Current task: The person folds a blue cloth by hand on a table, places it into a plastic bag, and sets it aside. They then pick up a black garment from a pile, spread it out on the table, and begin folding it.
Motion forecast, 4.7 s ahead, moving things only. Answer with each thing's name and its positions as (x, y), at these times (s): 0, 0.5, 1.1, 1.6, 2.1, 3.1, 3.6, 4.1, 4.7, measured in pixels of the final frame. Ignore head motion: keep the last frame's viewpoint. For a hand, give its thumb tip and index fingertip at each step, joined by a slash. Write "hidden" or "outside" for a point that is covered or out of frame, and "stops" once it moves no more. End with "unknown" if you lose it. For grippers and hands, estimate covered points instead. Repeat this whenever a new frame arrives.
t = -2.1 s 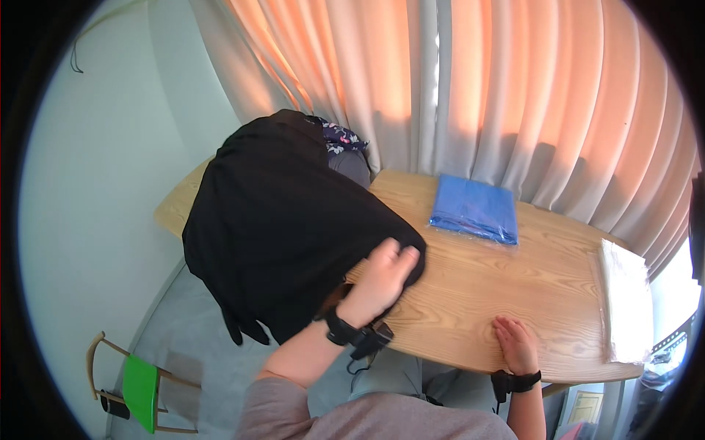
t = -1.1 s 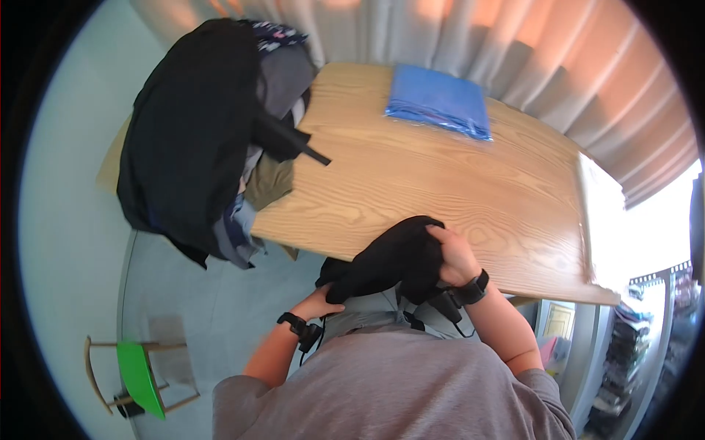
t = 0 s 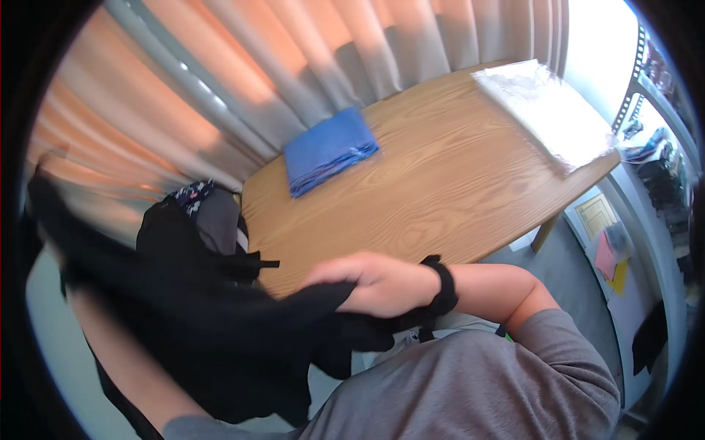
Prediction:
black hooded garment: (215, 324) (418, 210) (399, 221) (377, 228) (350, 223) (370, 209) (394, 216) (377, 213) (404, 209)
right hand: (321, 306)/(296, 300) (516, 214)/(506, 204) (554, 209)/(548, 205) (404, 141)/(409, 132) (427, 119)/(431, 116) (468, 58)/(455, 59) (508, 122)/(507, 108) (529, 77)/(524, 75) (533, 70)/(529, 63)

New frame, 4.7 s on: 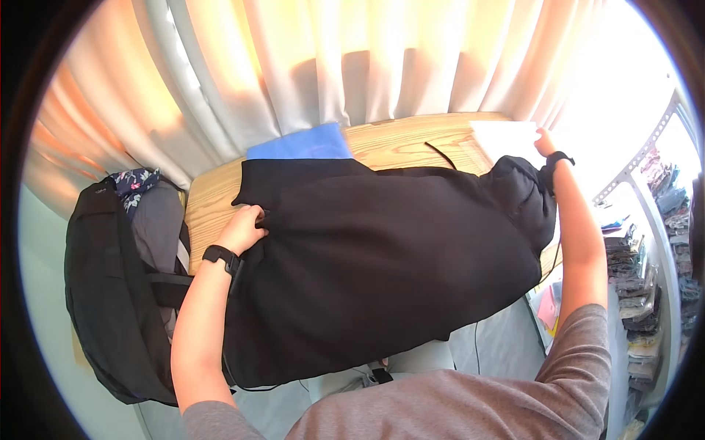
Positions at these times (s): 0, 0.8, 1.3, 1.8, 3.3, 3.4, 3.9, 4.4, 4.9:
black hooded garment: (380, 258) (354, 271) (334, 239) (348, 245) (352, 288) (343, 291) (341, 288) (355, 284) (318, 305)
left hand: (263, 230)/(260, 215) (225, 278)/(229, 269) (207, 169)/(203, 166) (217, 213)/(212, 204) (256, 392)/(257, 367) (248, 397)/(239, 376) (265, 391)/(260, 377) (179, 272)/(171, 295) (129, 359)/(110, 313)
right hand: (537, 138)/(534, 129) (393, 167)/(396, 161) (399, 93)/(403, 87) (390, 155)/(388, 137) (523, 306)/(509, 297) (527, 304)/(512, 294) (530, 303)/(512, 293) (523, 300)/(507, 292) (515, 307)/(497, 301)

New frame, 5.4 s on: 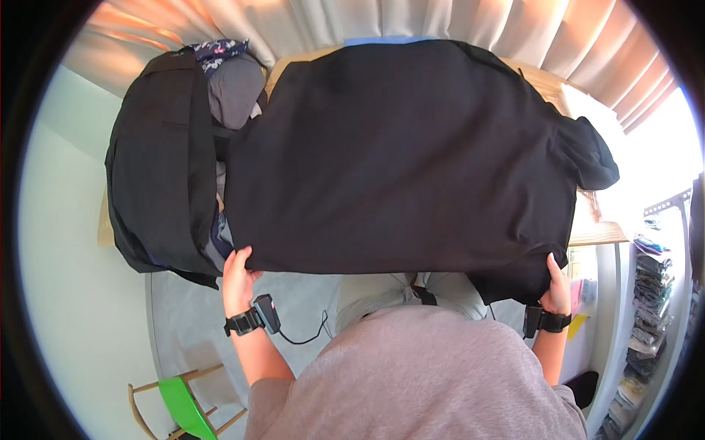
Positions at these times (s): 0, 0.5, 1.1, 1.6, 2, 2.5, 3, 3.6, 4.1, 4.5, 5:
black hooded garment: (413, 165) (406, 170) (397, 175) (422, 139) (438, 147) (455, 150) (500, 142) (505, 146) (494, 142) stops
left hand: (249, 247)/(251, 241) (248, 256)/(252, 252) (227, 258)/(228, 244) (264, 173)/(259, 165) (271, 187)/(274, 171) (358, 194)/(363, 173) (511, 214)/(509, 214) (495, 148)/(489, 125) (492, 171)/(493, 160) (431, 33)/(430, 34) (458, 51)/(443, 47)
right hand: (551, 254)/(540, 246) (559, 260)/(551, 249) (578, 254)/(566, 245) (540, 171)/(528, 169) (531, 246)/(543, 249) (523, 238)/(527, 242) (532, 210)/(529, 205) (579, 206)/(571, 200) (581, 204)/(571, 200) (583, 206)/(573, 199) (573, 198)/(573, 196)

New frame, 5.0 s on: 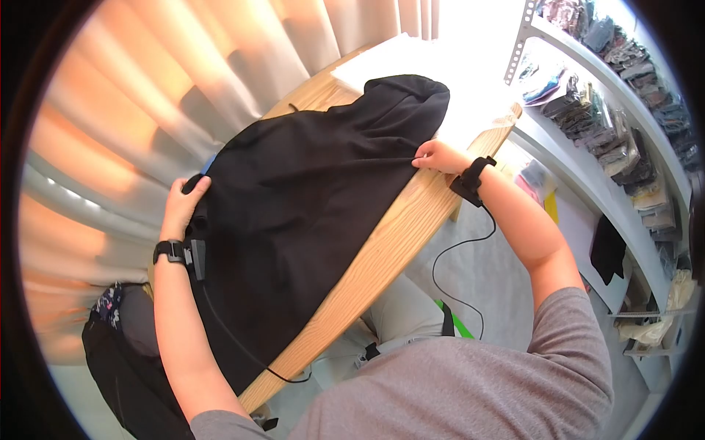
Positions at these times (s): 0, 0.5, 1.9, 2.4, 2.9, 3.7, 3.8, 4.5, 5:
black hooded garment: (297, 220) (291, 227) (256, 258) (251, 258) (256, 256) (232, 285) (230, 291) (221, 313) (224, 312)
left hand: (203, 181)/(196, 184) (174, 200)/(169, 183) (191, 381)/(185, 374) (178, 390)/(178, 385) (191, 373)/(195, 372) (209, 406)/(207, 404) (220, 420)/(216, 416) outside/(239, 439) (237, 439)/(235, 438)
right hand: (416, 166)/(417, 160) (428, 163)/(431, 163) (428, 157)/(433, 158) (428, 158)/(433, 158) (428, 157)/(433, 159) (280, 283)/(265, 274) (288, 278)/(274, 272) (287, 284)/(281, 275) (309, 274)/(298, 269)

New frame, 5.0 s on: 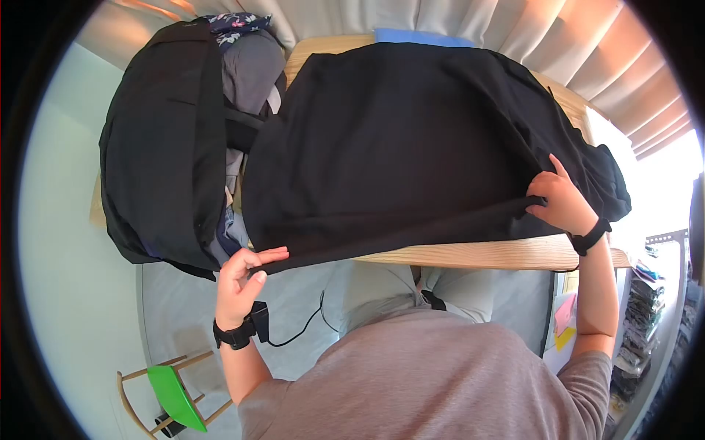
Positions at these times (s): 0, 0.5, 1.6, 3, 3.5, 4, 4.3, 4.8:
black hooded garment: (419, 148) (414, 158) (445, 198) (448, 196) (485, 160) (435, 164) (445, 141) (452, 176)
left hand: (273, 277)/(268, 273) (276, 294)/(270, 288) (277, 310)/(279, 302) (281, 287)/(280, 279) (244, 59)/(242, 62) (338, 73)/(339, 60) (329, 50)/(329, 40) (331, 125)/(324, 110)
right hand: (535, 211)/(533, 199) (566, 241)/(567, 233) (511, 328)/(515, 317) (582, 278)/(578, 274) (607, 82)/(598, 70) (486, 66)/(494, 70) (544, 52)/(550, 65) (567, 90)/(563, 90)

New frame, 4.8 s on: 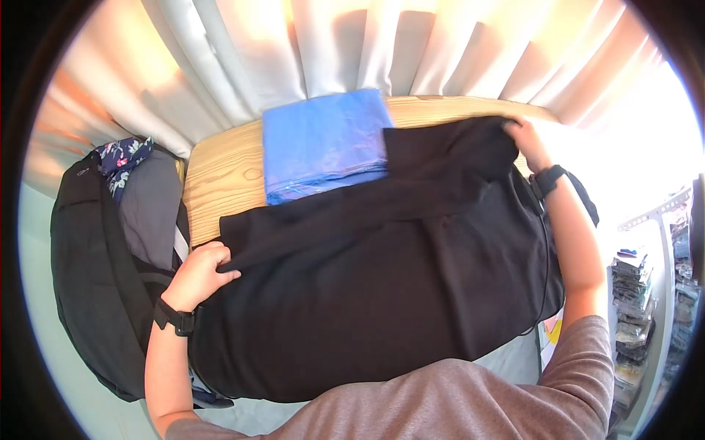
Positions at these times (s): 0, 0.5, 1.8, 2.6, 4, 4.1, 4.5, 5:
black hooded garment: (380, 275) (388, 268) (361, 225) (391, 228) (371, 258) (375, 257) (370, 238) (370, 237)
left hand: (234, 279)/(220, 269) (214, 256)/(205, 252) (220, 142)/(219, 141) (219, 161)/(219, 145) (256, 401)/(238, 382) (250, 404)/(235, 390) (196, 341)/(182, 316) (167, 334)/(172, 297)
right hand: (502, 123)/(496, 122) (459, 167)/(437, 157) (416, 107)/(411, 86) (501, 130)/(503, 120) (550, 314)/(542, 304) (557, 312)/(548, 304) stops

